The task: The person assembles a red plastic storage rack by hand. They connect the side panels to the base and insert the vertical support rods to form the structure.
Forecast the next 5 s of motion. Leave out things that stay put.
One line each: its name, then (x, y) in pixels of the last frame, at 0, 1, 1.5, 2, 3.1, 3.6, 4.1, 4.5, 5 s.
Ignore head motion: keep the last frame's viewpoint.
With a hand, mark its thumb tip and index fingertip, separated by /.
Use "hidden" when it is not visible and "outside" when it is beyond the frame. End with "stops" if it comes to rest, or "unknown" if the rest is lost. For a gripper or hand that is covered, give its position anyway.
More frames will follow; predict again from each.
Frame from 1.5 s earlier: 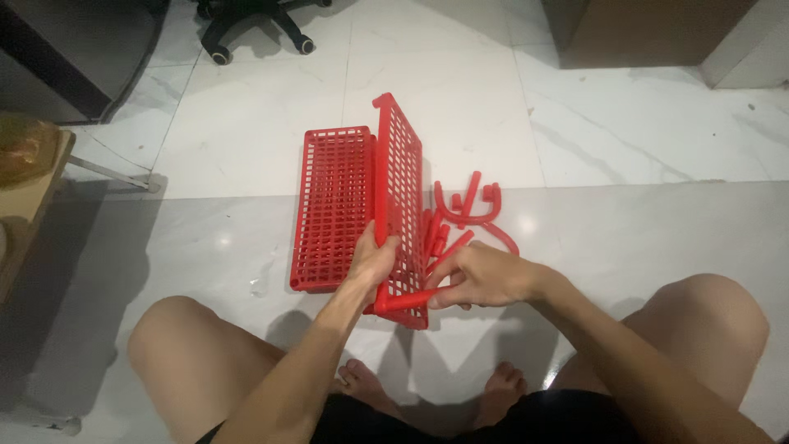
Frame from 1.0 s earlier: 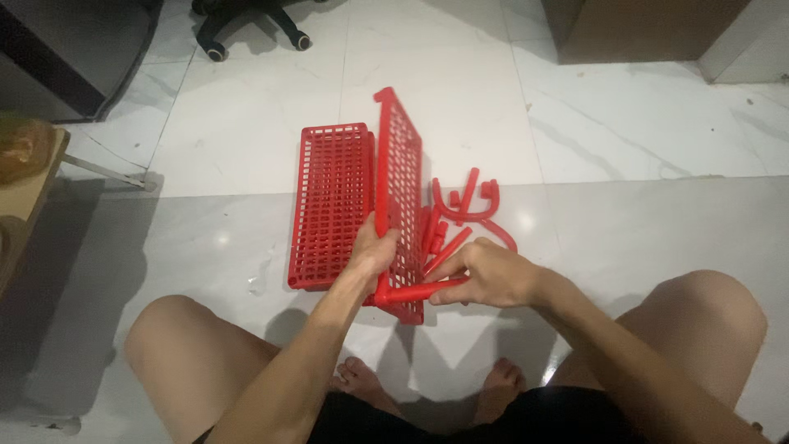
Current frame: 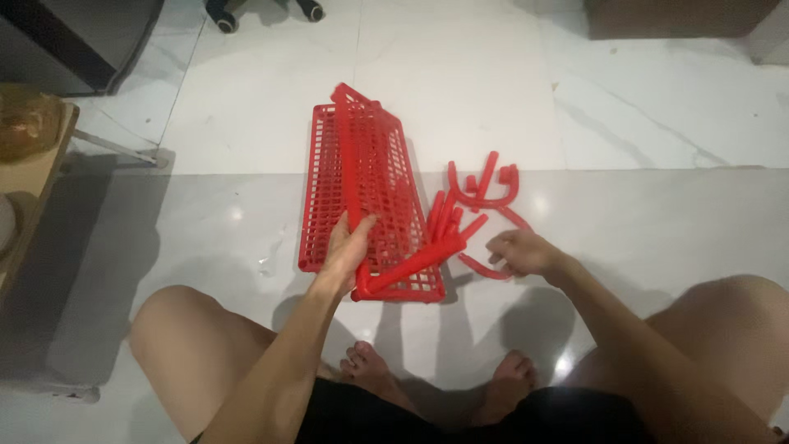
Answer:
red plastic lattice shelf panel: (385, 197) (381, 182) (356, 164) (328, 142) (347, 135) (356, 136) (363, 131) (367, 131) (351, 138)
red plastic straight rod: (417, 263) (390, 315) (390, 279) (379, 259) (390, 274) (402, 276) (408, 269) (409, 273) (414, 245)
red plastic straight rod: (472, 228) (460, 247) (469, 236) (450, 217) (465, 250) (466, 246) (470, 245) (468, 239) (486, 228)
left hand: (372, 214)/(373, 205) (361, 226)/(365, 226) (345, 206)/(347, 203) (322, 187)/(325, 181) (330, 180)/(335, 176) (341, 182)/(342, 177) (347, 176)/(351, 171) (359, 177)/(357, 175) (385, 233)/(385, 213)
right hand: (491, 243)/(491, 247) (448, 286)/(447, 269) (465, 264)/(476, 253) (485, 224)/(475, 228) (484, 246)/(483, 247) (476, 246)/(481, 236) (470, 246)/(478, 237) (476, 238)/(480, 232) (490, 216)/(497, 214)

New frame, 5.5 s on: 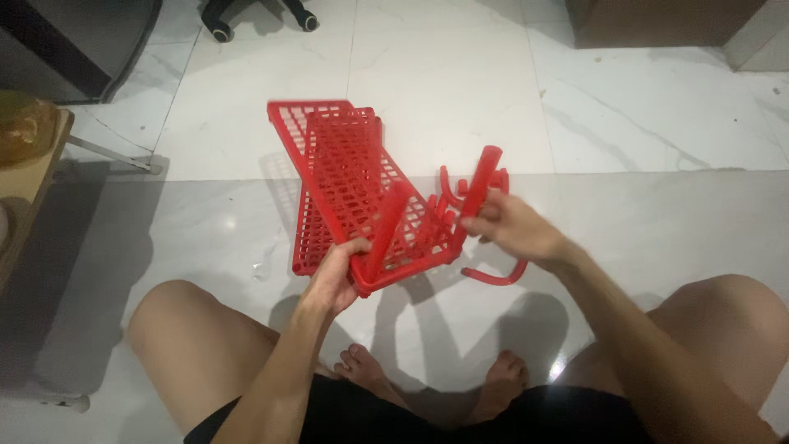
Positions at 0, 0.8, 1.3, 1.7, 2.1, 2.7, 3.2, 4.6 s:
red plastic lattice shelf panel: (357, 195) (354, 195) (355, 196) (355, 186) (371, 185) (418, 205) (435, 180) (363, 207)
red plastic straight rod: (386, 231) (380, 220) (383, 221) (394, 243) (360, 208) (333, 241) (314, 141) (250, 137)
red plastic straight rod: (476, 195) (478, 198) (475, 200) (463, 242) (461, 252) (459, 282) (389, 222) (217, 184)
left hand: (368, 244)/(378, 230) (365, 238)/(377, 222) (365, 242)/(379, 225) (360, 238)/(367, 237) (341, 219)/(351, 222) (359, 231)/(372, 240) (421, 292)/(423, 263) (340, 222)/(343, 218)
right hand: (466, 219)/(462, 202) (463, 219)/(461, 187) (461, 224)/(458, 201) (459, 255)/(454, 241) (476, 238)/(459, 233) (450, 241)/(437, 237) (428, 225)/(421, 223) (472, 223)/(463, 223)

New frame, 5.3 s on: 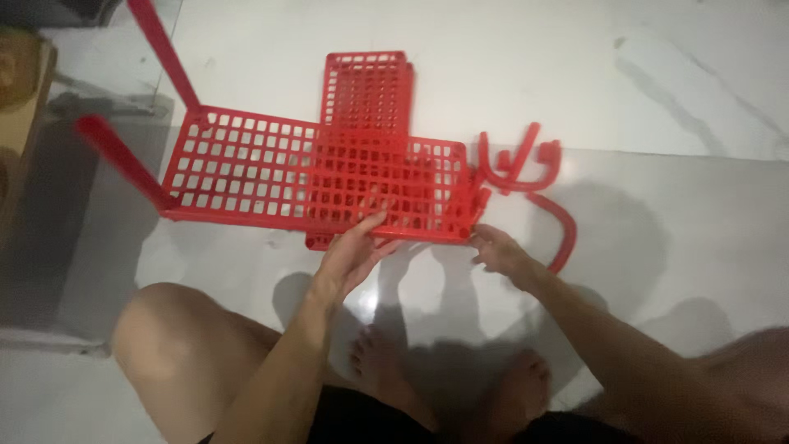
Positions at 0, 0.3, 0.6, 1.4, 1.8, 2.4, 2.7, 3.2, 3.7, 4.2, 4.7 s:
red plastic lattice shelf panel: (320, 175) (317, 185) (315, 188) (311, 174) (300, 160) (309, 161) (305, 162) (302, 162) (305, 171) (301, 170) (311, 176)
red plastic straight rod: (166, 55) (179, 75) (179, 79) (171, 36) outside outside outside outside outside outside (162, 12)
red plastic straight rod: (123, 162) (123, 162) (117, 162) (106, 120) (93, 70) (59, 77) (47, 71) (50, 59) (68, 61) (56, 70) (87, 61)
red plastic straight rod: hidden hidden (481, 210) (511, 218) (561, 174) (555, 210) (572, 193) (557, 203) (541, 219) (539, 223) (544, 226)
red plastic straight rod: hidden hidden (488, 210) (506, 290) stops
left hand: (380, 214)/(388, 199) (374, 221)/(381, 211) (369, 224)/(375, 211) (369, 213)/(375, 195) (376, 201)/(369, 177) (387, 196)/(387, 177) (388, 197)/(390, 178) (384, 200)/(384, 176) (383, 206)/(383, 186) (384, 206)/(377, 183) (385, 204)/(384, 188)
right hand: (472, 250)/(466, 232) (465, 247)/(450, 227) (472, 249)/(459, 222) (504, 229)/(504, 218) (577, 159)/(565, 158) (583, 192)/(565, 191) (594, 178)/(578, 175) (568, 191)/(557, 187) (542, 219)/(525, 200) (537, 226)/(527, 198) (533, 234)/(528, 201)

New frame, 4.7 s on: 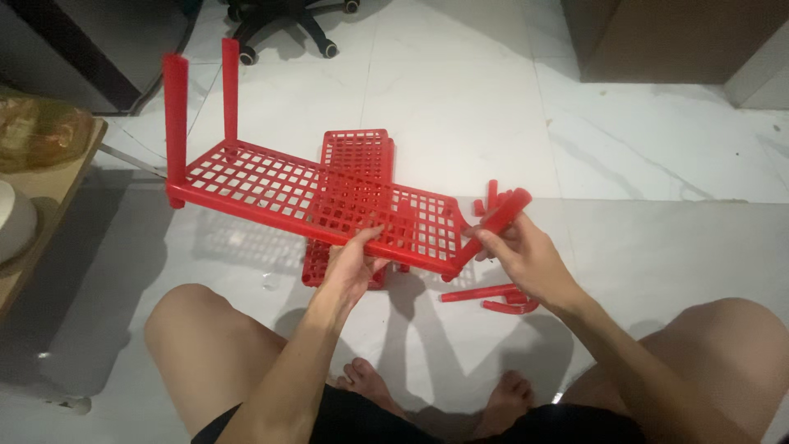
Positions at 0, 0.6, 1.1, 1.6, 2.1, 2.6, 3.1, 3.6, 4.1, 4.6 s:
red plastic lattice shelf panel: (318, 207) (320, 204) (319, 200) (340, 199) (355, 207) (376, 213) (374, 210) (376, 209) (378, 204) (380, 196)
red plastic straight rod: (231, 92) (234, 84) (231, 82) (289, 77) (336, 123) (369, 159) (371, 160) (378, 159) (382, 156) (386, 150)
red plastic straight rod: (175, 120) (177, 117) (174, 110) (232, 70) (298, 89) (358, 112) (359, 111) (368, 110) (367, 107) (372, 100)
red plastic straight rod: (492, 228) (493, 227) (493, 231) (494, 229) (486, 238) (484, 249) (483, 245) (483, 244) (481, 230) (484, 224)
left hand: (376, 228)/(375, 220) (380, 228)/(377, 216) (377, 229)/(371, 214) (383, 219)/(392, 222) (396, 230)/(409, 246) (435, 263)/(420, 284) (429, 261)/(437, 299) (429, 249)/(422, 283) (427, 236)/(423, 271) (435, 236)/(429, 265)
right hand: (483, 232)/(480, 214) (486, 229)/(483, 210) (483, 239)/(480, 215) (478, 240)/(473, 238) (474, 239)/(471, 250) (471, 244)/(464, 260) (470, 240)/(460, 257) (464, 237)/(456, 257) (464, 222)/(457, 236) (469, 218)/(456, 227)

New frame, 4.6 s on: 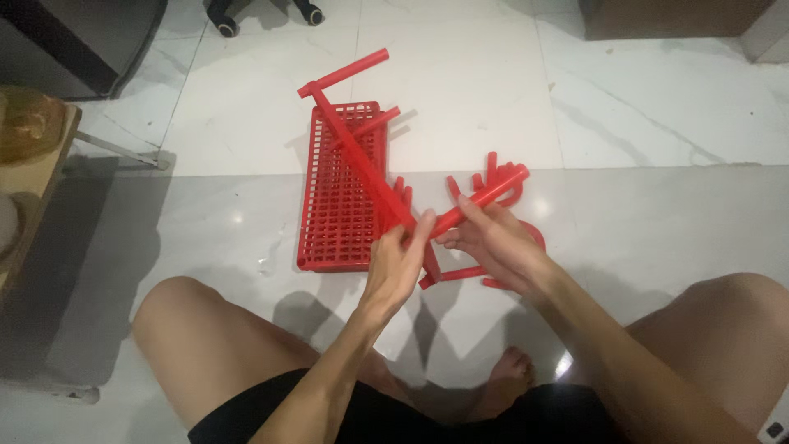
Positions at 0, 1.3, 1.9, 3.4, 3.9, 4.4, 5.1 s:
red plastic lattice shelf panel: (367, 175) (344, 165) (344, 164) (373, 194) (379, 202) (380, 198) (380, 194)
red plastic straight rod: (371, 125) (371, 113) (372, 112) (424, 115) (440, 148) (443, 151) (449, 154)
red plastic straight rod: (353, 68) (352, 57) (352, 58) (362, 77) (393, 98) (403, 90) (418, 85)
red plastic straight rod: (480, 201) (433, 200) (432, 196) (373, 141) (382, 138) (384, 126) (385, 117)
red plastic straight rod: (464, 273) (464, 273) (450, 253) (475, 302) (436, 325) (442, 300) (438, 293)
left hand: (428, 217)/(422, 246) (392, 256)/(389, 266) (393, 250)/(388, 256) (420, 247)/(432, 264) (411, 244)/(426, 262) (416, 234)/(423, 265) (415, 235)/(419, 268)
right hand: (463, 196)/(450, 205) (467, 286)/(461, 266) (458, 286)/(461, 272) (456, 230)/(459, 254) (439, 238)/(445, 264) (437, 237)/(440, 254) (435, 232)/(441, 260)

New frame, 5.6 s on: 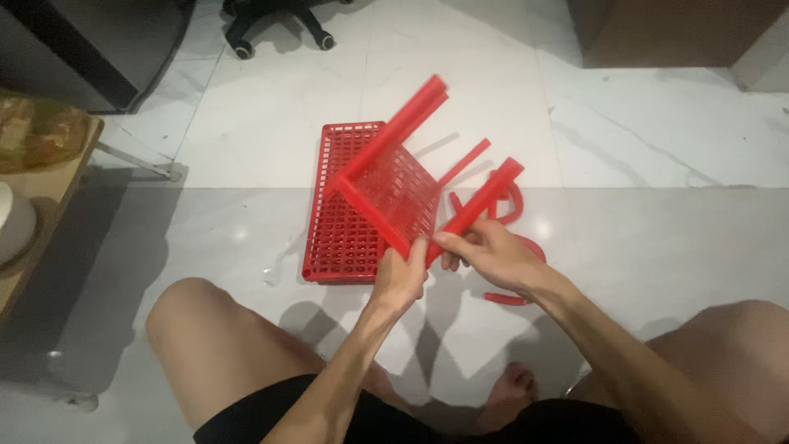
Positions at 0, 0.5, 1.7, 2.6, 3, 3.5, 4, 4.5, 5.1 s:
red plastic lattice shelf panel: (392, 195) (390, 196) (402, 191) (388, 192) (393, 208) (421, 205) (429, 192) (423, 186) (414, 181)
red plastic straight rod: (464, 163) (462, 161) (476, 166) (468, 139) (462, 128) (448, 111) (425, 98) (432, 105) (435, 115)
red plastic straight rod: (439, 99) (435, 101) (435, 120) (415, 121) (406, 124) (392, 124) (387, 141) (412, 152) (407, 151)
red plastic straight rod: (394, 127) (392, 127) (398, 110) (326, 135) (333, 177) (347, 216) (337, 253) (324, 243) (319, 241)
red plastic straight rod: (476, 207) (481, 210) (482, 203) (419, 184) (440, 197) (449, 194) (403, 200) (350, 199) (333, 209)
left hand: (421, 232)/(427, 260) (421, 231)/(427, 259) (417, 222)/(430, 245) (385, 223)/(400, 245) (416, 234)/(429, 266) (411, 255)/(407, 291) (421, 272)/(403, 244) (383, 254)/(377, 251) (371, 254)/(364, 246)
right hand: (439, 235)/(439, 250) (441, 239)/(435, 249) (442, 228)/(441, 250) (463, 257)/(453, 266) (442, 228)/(423, 239) (466, 217)/(446, 227) (456, 203)/(449, 214) (437, 251)/(428, 256) (419, 292)/(415, 277)

